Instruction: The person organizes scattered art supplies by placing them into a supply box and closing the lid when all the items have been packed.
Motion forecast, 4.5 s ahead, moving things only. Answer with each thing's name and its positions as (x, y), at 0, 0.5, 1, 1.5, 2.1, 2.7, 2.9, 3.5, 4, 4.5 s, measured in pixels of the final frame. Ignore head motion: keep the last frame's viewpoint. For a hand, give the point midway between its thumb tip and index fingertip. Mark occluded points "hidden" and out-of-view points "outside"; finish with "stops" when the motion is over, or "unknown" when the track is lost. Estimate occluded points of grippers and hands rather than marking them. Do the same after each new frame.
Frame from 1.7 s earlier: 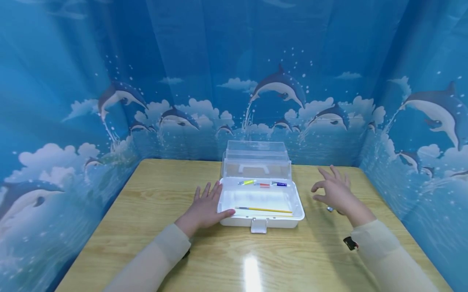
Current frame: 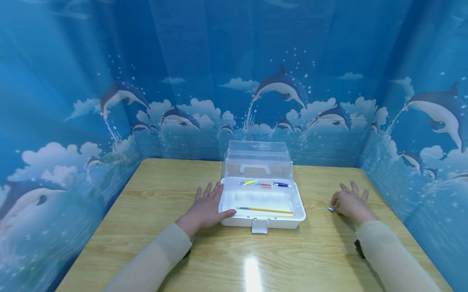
small brown paint tube: (332, 209) (328, 206) (322, 202) (320, 200) (322, 191) (316, 182) (312, 178) (297, 169) (280, 165) (263, 163)
right hand: (334, 211) (330, 209) (323, 206) (322, 204) (321, 195) (316, 185) (313, 183) (299, 174) (281, 167) (264, 166)

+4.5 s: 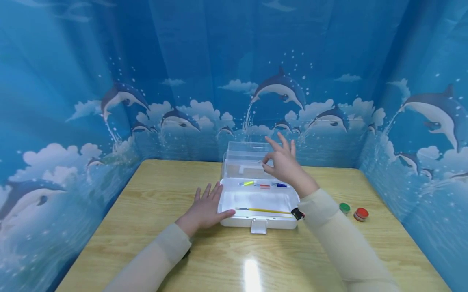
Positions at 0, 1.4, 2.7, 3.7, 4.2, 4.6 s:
small brown paint tube: (262, 163) hidden (236, 187) stops
right hand: (262, 167) (234, 182) (243, 182) (262, 182) (274, 183) (285, 186)

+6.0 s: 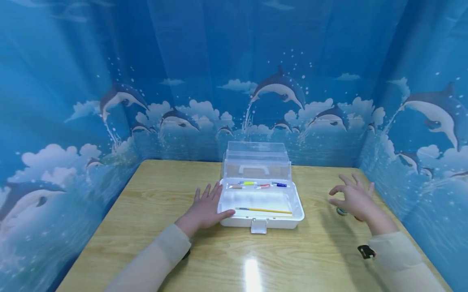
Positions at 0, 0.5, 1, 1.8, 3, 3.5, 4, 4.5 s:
green-lidded paint jar: (341, 211) (341, 211) (342, 209) (342, 208) (325, 183) (315, 171) (302, 159) (288, 153)
right hand: (329, 200) (335, 202) (342, 205) (341, 209) (324, 184) (314, 173) (301, 162) (287, 156)

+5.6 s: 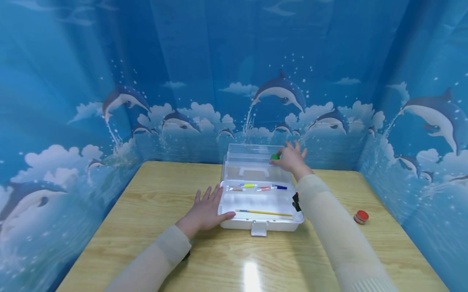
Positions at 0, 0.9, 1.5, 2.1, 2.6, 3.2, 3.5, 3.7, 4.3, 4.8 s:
right hand: (273, 160) (277, 157) (287, 160) (300, 167) (311, 174) (321, 184) (327, 189) (329, 192) (341, 202) (351, 210)

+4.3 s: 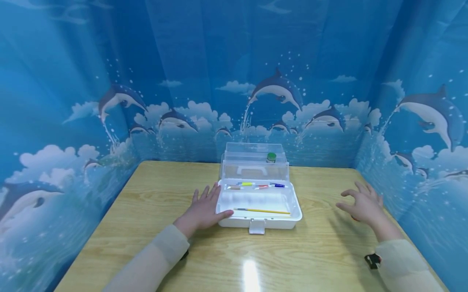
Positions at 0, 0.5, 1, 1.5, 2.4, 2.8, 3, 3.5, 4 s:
red-lidded paint jar: (355, 217) (355, 217) (357, 212) (356, 213) (348, 212) (341, 202) (337, 195) (324, 178) (306, 163)
right hand: (338, 199) (348, 208) (354, 210) (357, 213) (349, 215) (340, 206) (335, 198) (324, 181) (306, 165)

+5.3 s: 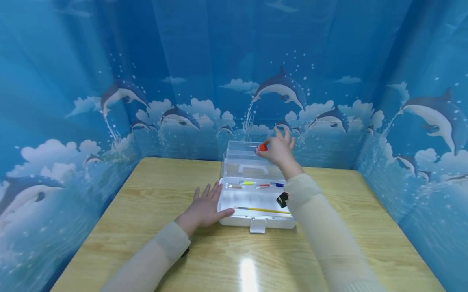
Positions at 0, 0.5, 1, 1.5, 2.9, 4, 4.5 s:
red-lidded paint jar: (261, 149) (251, 150) (248, 153) (245, 155) stops
right hand: (259, 150) (249, 151) (245, 156) (242, 157) (256, 155) (281, 162) (291, 167)

